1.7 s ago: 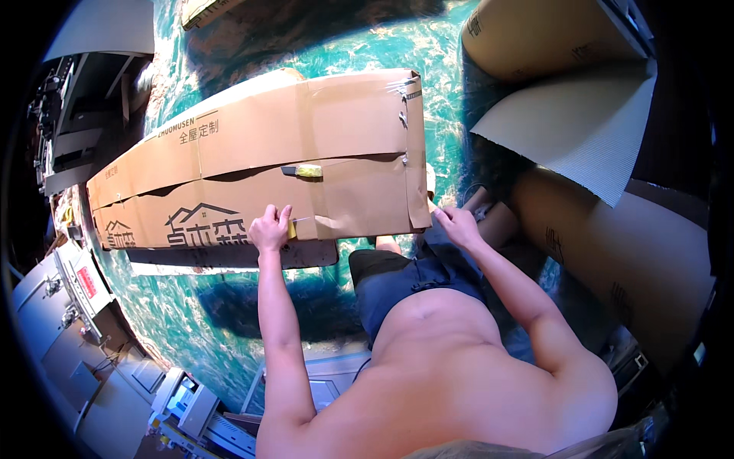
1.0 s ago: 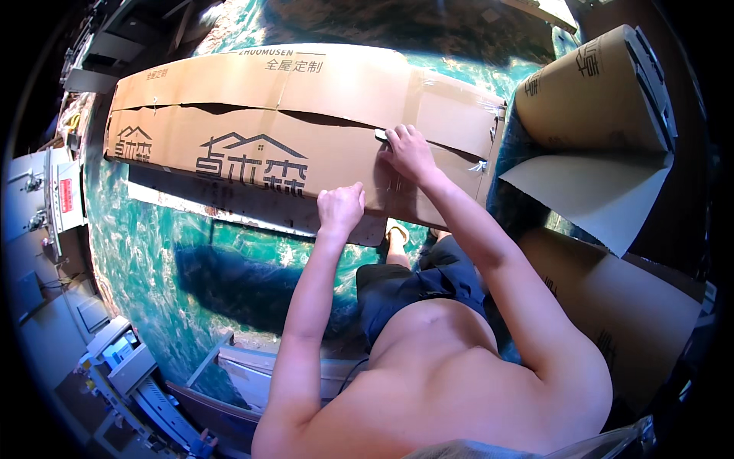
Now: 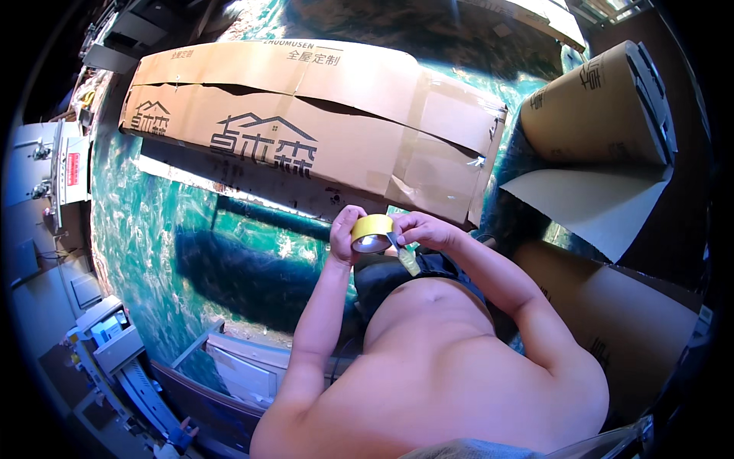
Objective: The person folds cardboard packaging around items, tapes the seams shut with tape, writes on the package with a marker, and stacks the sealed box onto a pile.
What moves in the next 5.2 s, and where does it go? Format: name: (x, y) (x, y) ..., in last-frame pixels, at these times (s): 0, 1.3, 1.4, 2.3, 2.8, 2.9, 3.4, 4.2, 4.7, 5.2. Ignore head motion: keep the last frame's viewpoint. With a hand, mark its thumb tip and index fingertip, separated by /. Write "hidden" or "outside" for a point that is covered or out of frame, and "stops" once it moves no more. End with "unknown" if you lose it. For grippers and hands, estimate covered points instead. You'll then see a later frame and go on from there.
yellow tape roll: (372, 233) (650, 113) (645, 105) (654, 87) (650, 93) (650, 92) (660, 97) stops
yellow utility knife: (405, 257) hidden hidden hidden (653, 73) stops
corrugated cardboard scrap: hidden (634, 59) (634, 59) (634, 59) (661, 40) hidden (663, 73) stops
left hand: (349, 204)/(360, 208) (366, 149)/(350, 163) (372, 115)/(354, 127) outside (632, 4)/(632, 3) (635, 7)/(633, 5) (632, 41)/(627, 32) (512, 0)/(508, 2) outside (573, 13)/(575, 16)
right hand: (401, 238)/(403, 239) (633, 114)/(635, 115) (628, 112)/(630, 110) (634, 89)/(638, 88) (645, 112)/(648, 109) (644, 107)/(645, 105) (622, 83)/(624, 83) (667, 102)/(667, 100) (649, 74)/(649, 72) (616, 71)/(619, 74)

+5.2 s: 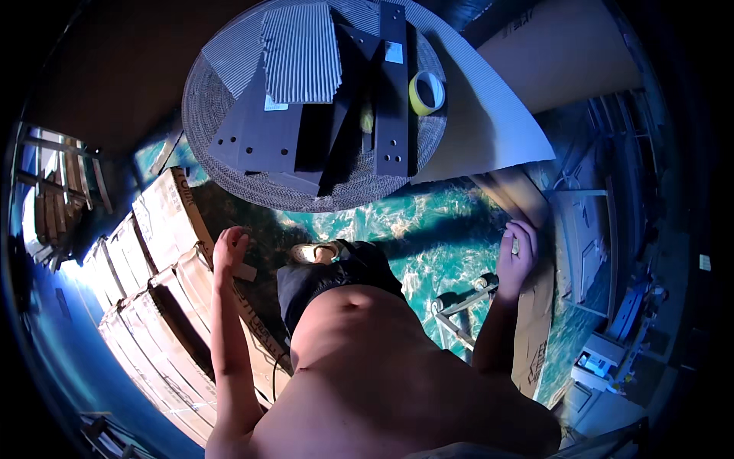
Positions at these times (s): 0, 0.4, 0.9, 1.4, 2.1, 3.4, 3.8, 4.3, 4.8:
marker pen with red cap: hidden hidden hidden hidden (416, 281) (501, 361) (479, 393) (502, 360) (483, 397)
left hand: (241, 238)/(236, 228) (322, 241)/(322, 228) (363, 186)/(359, 183) (343, 151)/(339, 148) (410, 291)/(424, 290) (496, 287)/(495, 287) (499, 325)/(497, 325) (443, 351)/(437, 348) (447, 354)/(435, 355)
right hand: (505, 233)/(504, 226) (474, 288)/(476, 285) (403, 316)/(406, 313) (312, 387)/(311, 389) (409, 285)/(406, 279) (507, 355)/(504, 355) (483, 386)/(482, 384) (502, 358)/(504, 356) (483, 399)/(485, 393)

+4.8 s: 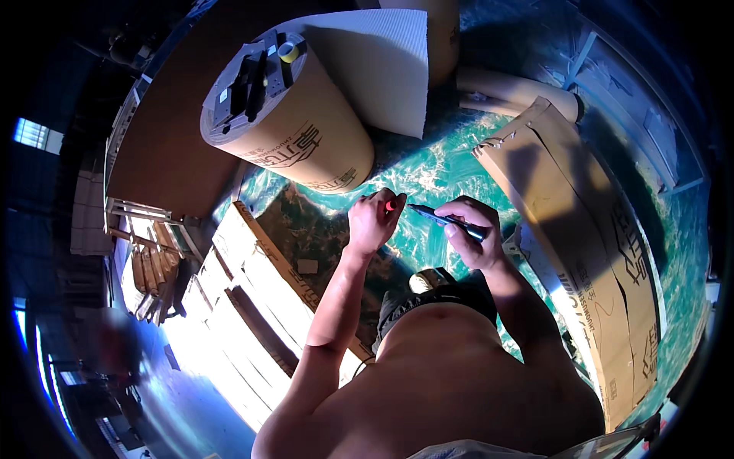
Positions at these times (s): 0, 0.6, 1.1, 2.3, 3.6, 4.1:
long printed cardboard box: (591, 258) (591, 258) (591, 258) (591, 258) (590, 274) (586, 283)
marker pen with red cap: (445, 220) (400, 164) (271, 99) hidden hidden hidden
left hand: (405, 198)/(393, 205) (385, 172)/(380, 172) (283, 110)/(271, 110) (508, 276)/(531, 284) (580, 207)/(578, 196) (604, 214)/(597, 203)
right hand: (448, 224)/(442, 210) (384, 148)/(386, 156) (368, 134)/(371, 123) (385, 343)/(380, 341) (630, 293)/(630, 296) (634, 300)/(632, 304)

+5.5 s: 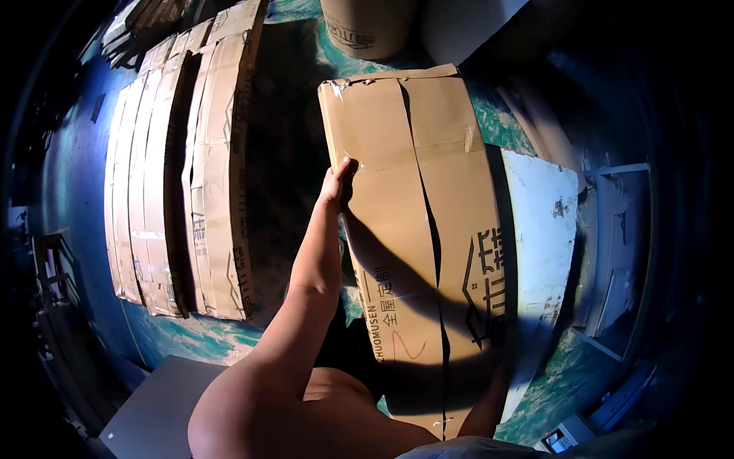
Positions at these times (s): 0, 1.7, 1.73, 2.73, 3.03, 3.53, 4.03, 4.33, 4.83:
long printed cardboard box: (424, 275) (443, 287) (447, 297) (429, 277) (445, 291) (394, 264) (323, 153) (292, 116) (243, 137)
left hand: (344, 155)/(353, 158) (331, 130)/(338, 140) (329, 124)/(336, 136) (335, 215)/(361, 215) (349, 248)/(374, 241) (310, 245)/(332, 229) (263, 205)/(276, 182) (279, 205)/(288, 185) (297, 228)/(302, 209)
right hand: (501, 339)/(507, 333) (452, 246)/(470, 237) (462, 257)/(478, 251) (509, 332)/(509, 332) (536, 324)/(530, 326) (552, 283)/(542, 289) (473, 60)/(475, 88) outside (229, 4)/(233, 3)

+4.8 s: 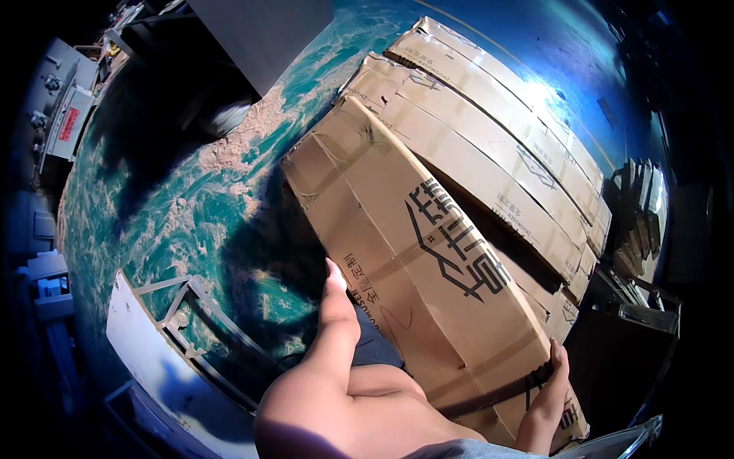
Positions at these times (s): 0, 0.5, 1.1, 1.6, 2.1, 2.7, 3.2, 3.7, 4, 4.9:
long printed cardboard box: (430, 287) (431, 259) (449, 266) (459, 274) (443, 256) (471, 264) (469, 265) (456, 267) (456, 261) (401, 211)
left hand: (322, 254)/(338, 260) (305, 239)/(321, 238) (329, 248)/(341, 246) (316, 233)/(327, 234) (347, 228)/(346, 240) (376, 251)/(374, 255) (385, 256)/(388, 257) (379, 258)/(379, 260) (375, 247)/(375, 251) (572, 261)/(572, 253)
right hand: (548, 339)/(548, 337) (549, 272)/(551, 285) (552, 269)/(553, 280) (516, 254)/(516, 265) (471, 301)/(468, 305) (541, 318)/(535, 325) (550, 323)/(538, 327) (510, 336)/(501, 335) (502, 322)/(491, 314) (516, 327)/(512, 326)

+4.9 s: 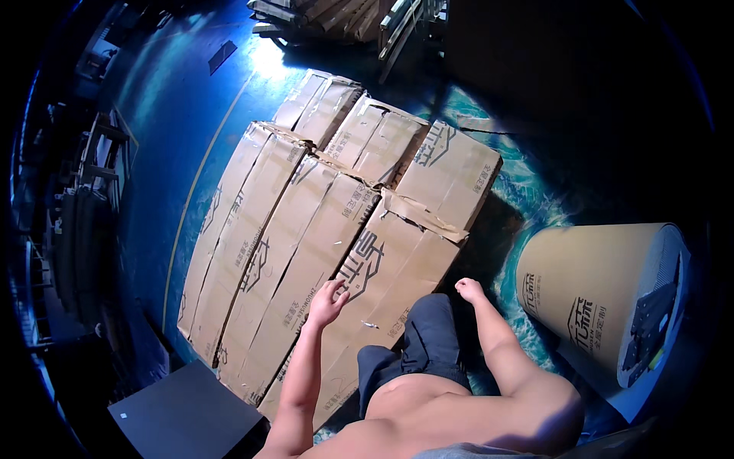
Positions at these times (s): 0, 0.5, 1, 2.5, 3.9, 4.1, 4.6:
left hand: (345, 289)/(340, 276) (312, 384)/(299, 377) (445, 407)/(438, 405) (450, 454)/(453, 450) outside outside (301, 441)/(299, 437)
right hand: (458, 281)/(458, 281) (458, 238)/(460, 236) (376, 276)/(376, 270) (319, 403)/(319, 396) (279, 423)/(281, 416) (272, 428)/(274, 422) (344, 439)/(349, 433)

